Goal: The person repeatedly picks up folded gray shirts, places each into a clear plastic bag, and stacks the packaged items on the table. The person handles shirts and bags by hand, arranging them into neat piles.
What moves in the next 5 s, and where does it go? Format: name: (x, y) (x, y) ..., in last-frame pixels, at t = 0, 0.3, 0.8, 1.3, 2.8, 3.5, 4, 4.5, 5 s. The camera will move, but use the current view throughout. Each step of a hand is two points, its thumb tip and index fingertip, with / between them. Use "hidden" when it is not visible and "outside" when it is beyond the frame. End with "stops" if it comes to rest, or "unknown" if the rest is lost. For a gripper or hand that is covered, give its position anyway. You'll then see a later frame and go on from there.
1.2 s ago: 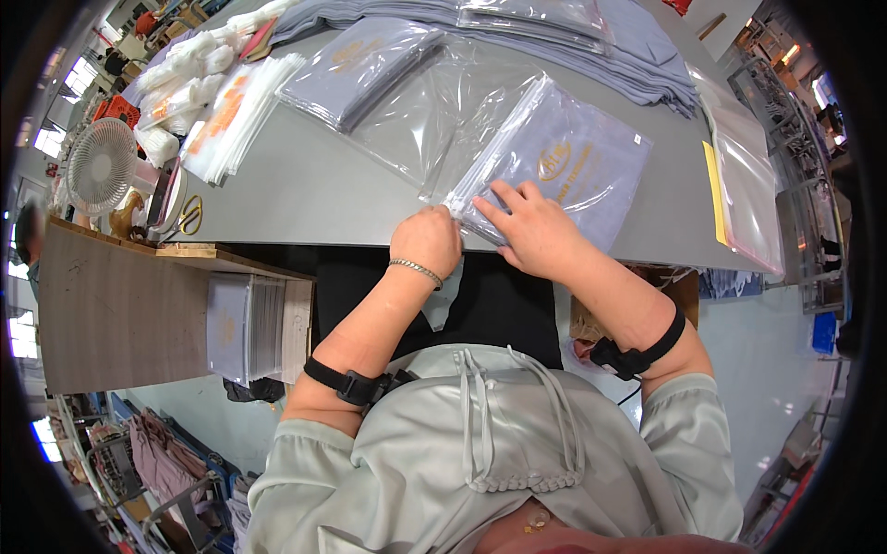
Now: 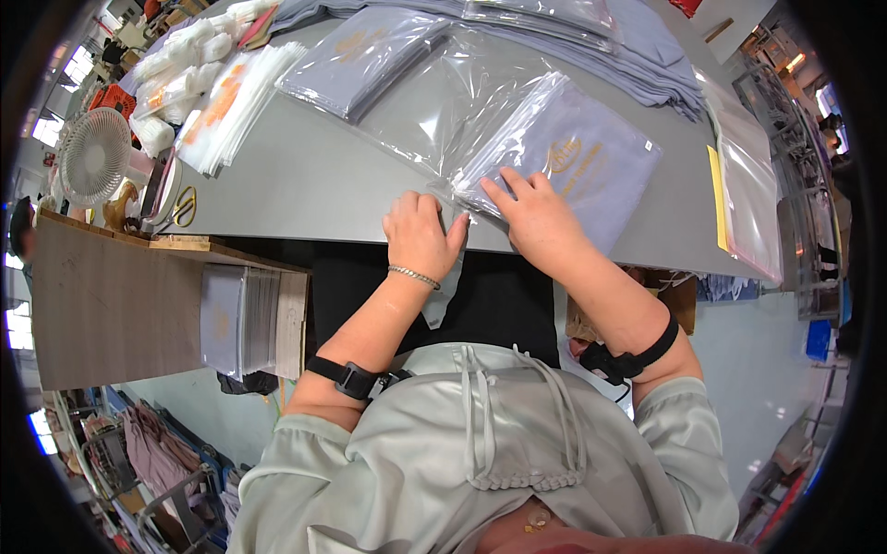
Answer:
stack of bagged gray shirts: (568, 159) (568, 162) (483, 207) (431, 205) (451, 205) (442, 159) (456, 186) (478, 205) (450, 181)
large clear plastic bag: (430, 108) (430, 108) (430, 108) (430, 108) (415, 105) (411, 115) (415, 116) (420, 129) (424, 127)
left hand: (451, 217)/(445, 218) (486, 226)/(484, 235) (367, 227)/(370, 233) (336, 219)/(349, 230) (465, 279)/(466, 251) (455, 283)/(458, 233) (471, 306)/(471, 260) (348, 162)/(343, 164) (383, 269)/(378, 260)
right hand: (519, 216)/(491, 181) (526, 219)/(496, 178) (558, 160)/(570, 132) (500, 224)/(497, 169) (464, 247)/(455, 219) (448, 192)/(441, 164) (440, 242)/(403, 221) (495, 268)/(464, 260) (460, 231)/(410, 214)

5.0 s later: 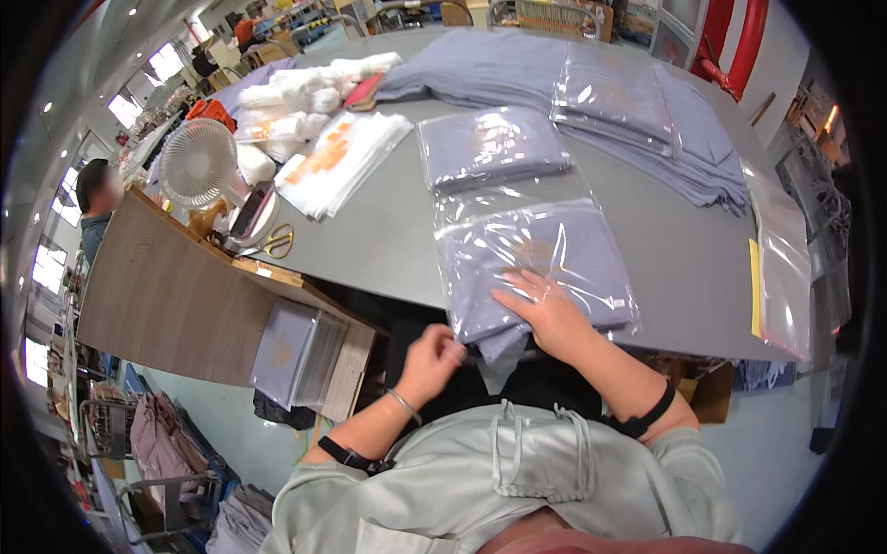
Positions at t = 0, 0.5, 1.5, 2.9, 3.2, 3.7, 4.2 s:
stack of bagged gray shirts: (534, 270) (507, 244) (501, 237) (500, 233) (501, 226) (508, 222) (507, 221)
large clear plastic bag: (520, 222) (503, 243) (499, 242) (507, 235) (504, 246) (509, 251) (512, 246)
thin adhesive backing strip: hidden hidden hidden hidden (499, 373) (521, 359) (618, 394)
left hand: (462, 337)/(457, 329) (484, 359)/(502, 369) (515, 341)/(508, 303) (514, 348)/(527, 310) (519, 285)/(538, 257) (522, 291)/(548, 260) (494, 272)/(517, 231)
right hand: (535, 313)/(497, 294) (498, 296)/(471, 274) (536, 289)/(533, 271) (540, 300)/(536, 264) (571, 348)/(574, 324) (601, 347)/(604, 338) (694, 403)/(698, 401)

